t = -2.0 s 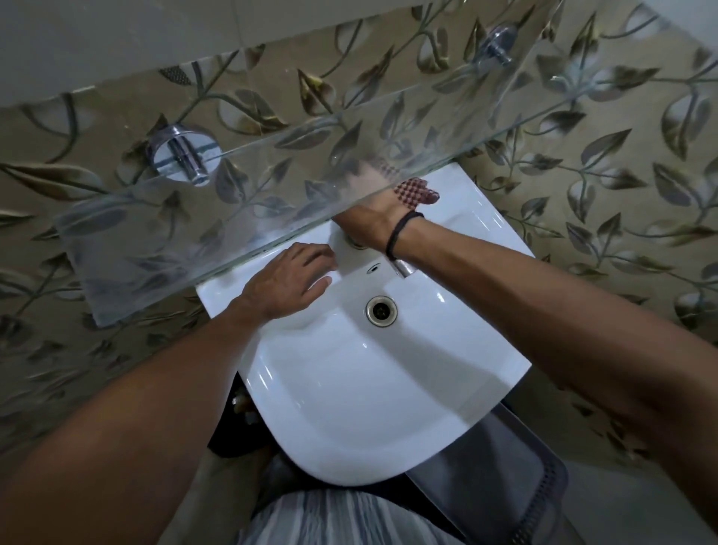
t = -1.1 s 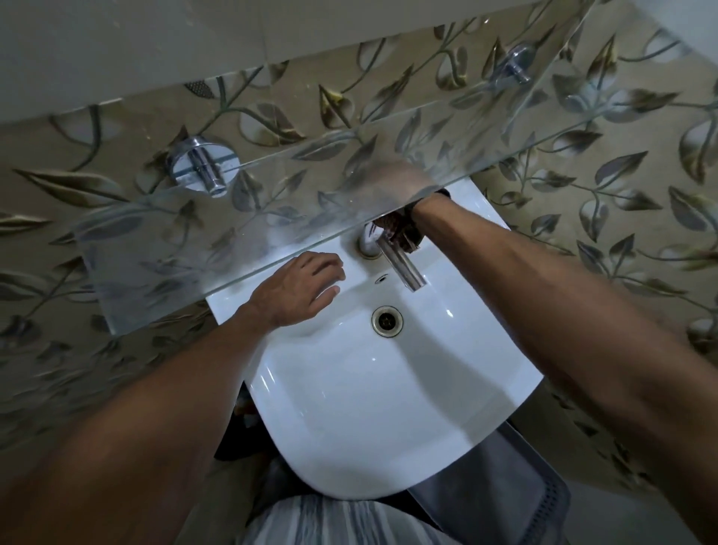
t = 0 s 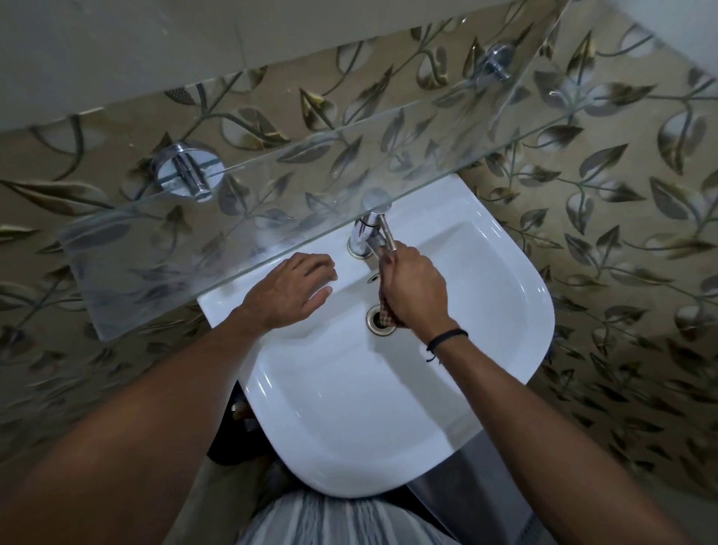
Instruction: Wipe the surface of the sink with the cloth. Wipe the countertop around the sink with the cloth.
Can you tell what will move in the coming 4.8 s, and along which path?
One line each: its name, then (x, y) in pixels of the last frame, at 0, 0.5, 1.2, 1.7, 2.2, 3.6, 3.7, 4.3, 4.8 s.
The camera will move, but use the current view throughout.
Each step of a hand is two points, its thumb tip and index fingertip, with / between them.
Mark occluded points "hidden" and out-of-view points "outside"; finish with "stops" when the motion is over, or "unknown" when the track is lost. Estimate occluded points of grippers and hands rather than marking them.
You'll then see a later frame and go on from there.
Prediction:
red checkered cloth: (386, 306) (389, 312) (410, 278) (411, 329) (438, 387) (380, 126) (378, 129) (366, 136) (362, 132)
left hand: (326, 288)/(330, 279) (326, 287)/(330, 278) (327, 288)/(331, 279) (326, 288)/(330, 279) (326, 287)/(331, 279) (345, 257)/(342, 197) (339, 232)/(332, 166) (323, 180)/(316, 158) (328, 182)/(320, 147)
right hand: (388, 253)/(397, 265) (397, 256)/(403, 270) (436, 237)/(416, 251) (420, 284)/(416, 295) (435, 350)/(435, 346) (379, 146)/(383, 156) (382, 148)/(377, 146) (370, 162)/(362, 113) (363, 161)/(357, 125)

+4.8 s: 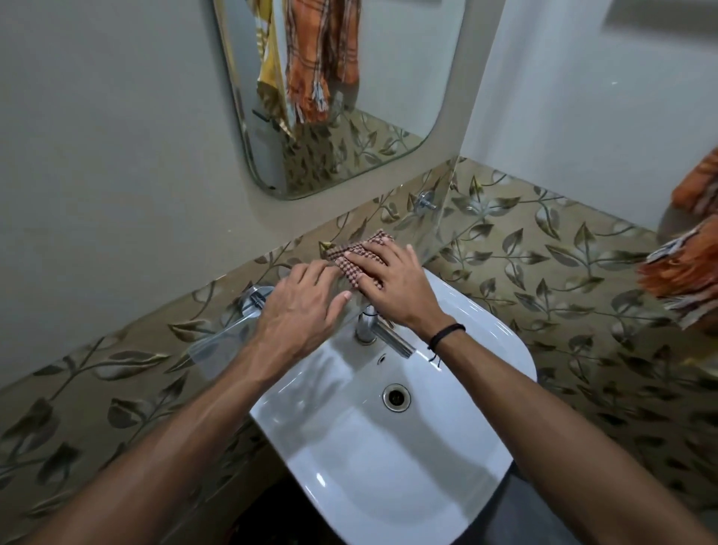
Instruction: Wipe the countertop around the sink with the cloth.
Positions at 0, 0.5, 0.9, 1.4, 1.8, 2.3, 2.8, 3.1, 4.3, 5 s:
red checkered cloth: (357, 257) (406, 226) (423, 220) (456, 196) (414, 223) (449, 193) (426, 220) (447, 195) (458, 225) (445, 238)
left hand: (346, 289)/(335, 271) (355, 291)/(343, 267) (393, 263)/(384, 251) (396, 264)/(388, 256) (397, 266)/(388, 257) (391, 262)/(386, 256) stops
right hand: (361, 273)/(352, 254) (395, 238)/(396, 219) (411, 229)/(414, 212) (444, 197)/(451, 189) (400, 236)/(405, 215) (442, 197)/(447, 188) (412, 231)/(418, 214) (440, 198)/(444, 189) (467, 219)/(470, 224) (456, 226)/(455, 235)

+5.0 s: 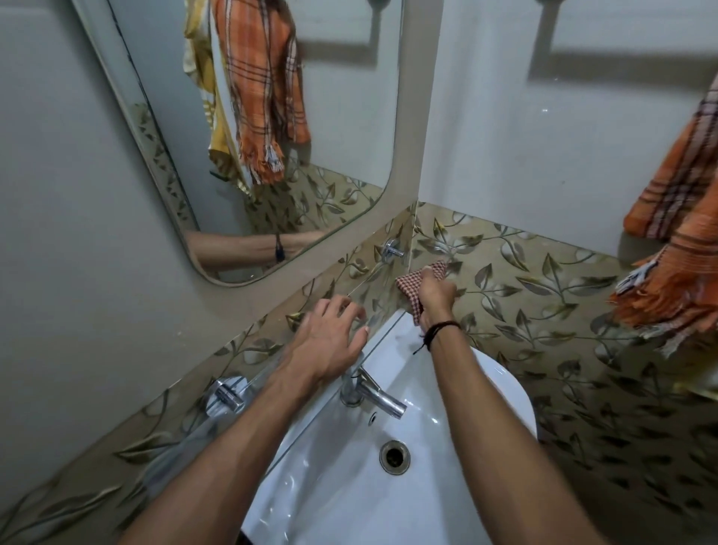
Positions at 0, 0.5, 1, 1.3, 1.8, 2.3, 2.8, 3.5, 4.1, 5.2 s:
red checkered cloth: (417, 284) (414, 285) (413, 287) (434, 261) (397, 299) (426, 270) (422, 260) (403, 271) (403, 272) (383, 294)
right hand: (427, 272)/(427, 279) (420, 275)/(422, 279) (437, 276)/(418, 273) (465, 250)/(436, 247) (403, 274)/(385, 285) (424, 250)/(421, 264) (418, 254)/(449, 249) (396, 260)/(398, 247) (393, 263)/(393, 251) (371, 287)/(363, 276)

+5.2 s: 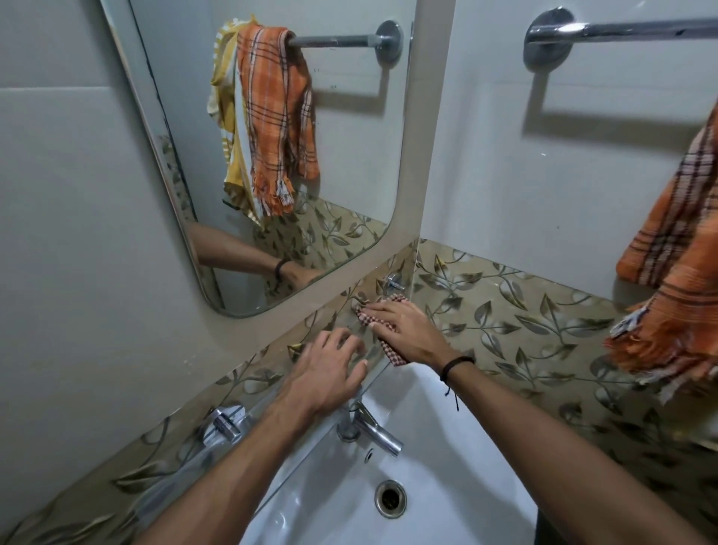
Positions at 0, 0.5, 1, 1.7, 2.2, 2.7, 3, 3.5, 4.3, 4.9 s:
red checkered cloth: (384, 328) (374, 345) (358, 355) (320, 385) (326, 379) (355, 392) (340, 385) (323, 414) (359, 369) (312, 439)
left hand: (366, 358)/(363, 349) (332, 370)/(326, 366) (287, 428)/(284, 411) (286, 429)/(280, 413) (286, 428)/(281, 412) (287, 426)/(280, 411) (288, 425)/(280, 411) (286, 426)/(279, 411) (286, 426)/(278, 411) (286, 414)/(279, 410)
right hand: (372, 321)/(365, 309) (365, 332)/(355, 323) (347, 337)/(341, 327) (307, 376)/(303, 369) (318, 385)/(316, 370) (375, 378)/(354, 368) (365, 383)/(339, 366) (341, 404)/(308, 390) (381, 366)/(357, 350) (329, 416)/(291, 407)

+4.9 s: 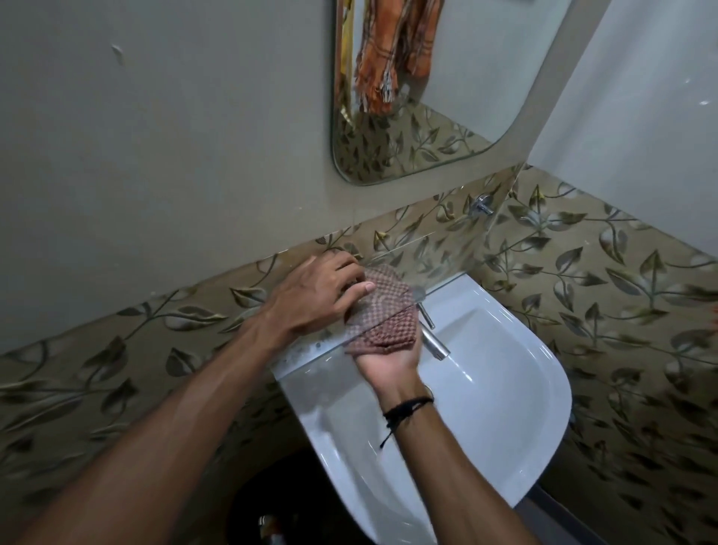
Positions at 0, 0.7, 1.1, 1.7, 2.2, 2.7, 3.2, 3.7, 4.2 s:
red checkered cloth: (383, 314) (458, 256) (380, 277) (379, 276) (340, 300) (336, 305) (337, 299) (308, 320) (280, 341)
left hand: (370, 282)/(359, 282) (366, 288)/(355, 287) (320, 315)/(319, 302) (281, 316)/(287, 309) (269, 323)/(276, 311) (264, 321)/(271, 310) (399, 320)/(377, 276) (354, 340)/(345, 285) (330, 356)/(322, 297)
right hand: (401, 299)/(370, 283) (444, 257)/(471, 249) (357, 279)/(358, 261) (358, 279)/(355, 259) (315, 313)/(315, 285) (316, 326)/(312, 297) (403, 260)/(399, 244) (393, 256)/(392, 252) (395, 257)/(393, 251)

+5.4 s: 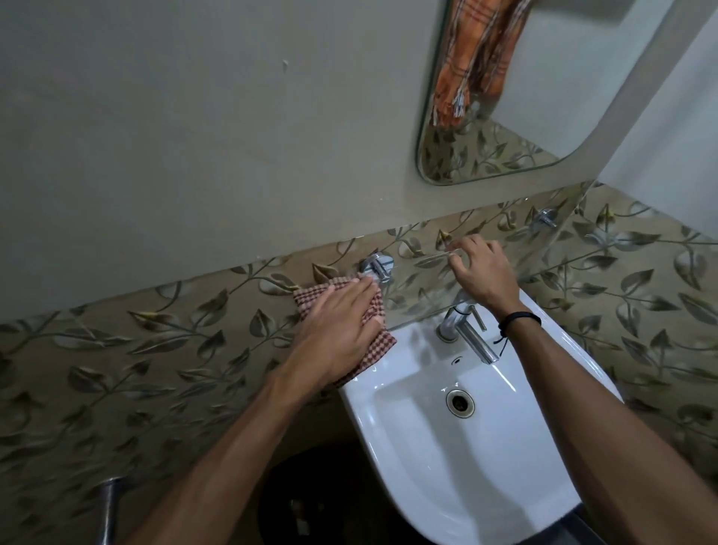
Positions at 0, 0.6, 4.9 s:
left hand: (379, 310)/(376, 273) (322, 312)/(338, 291) unknown

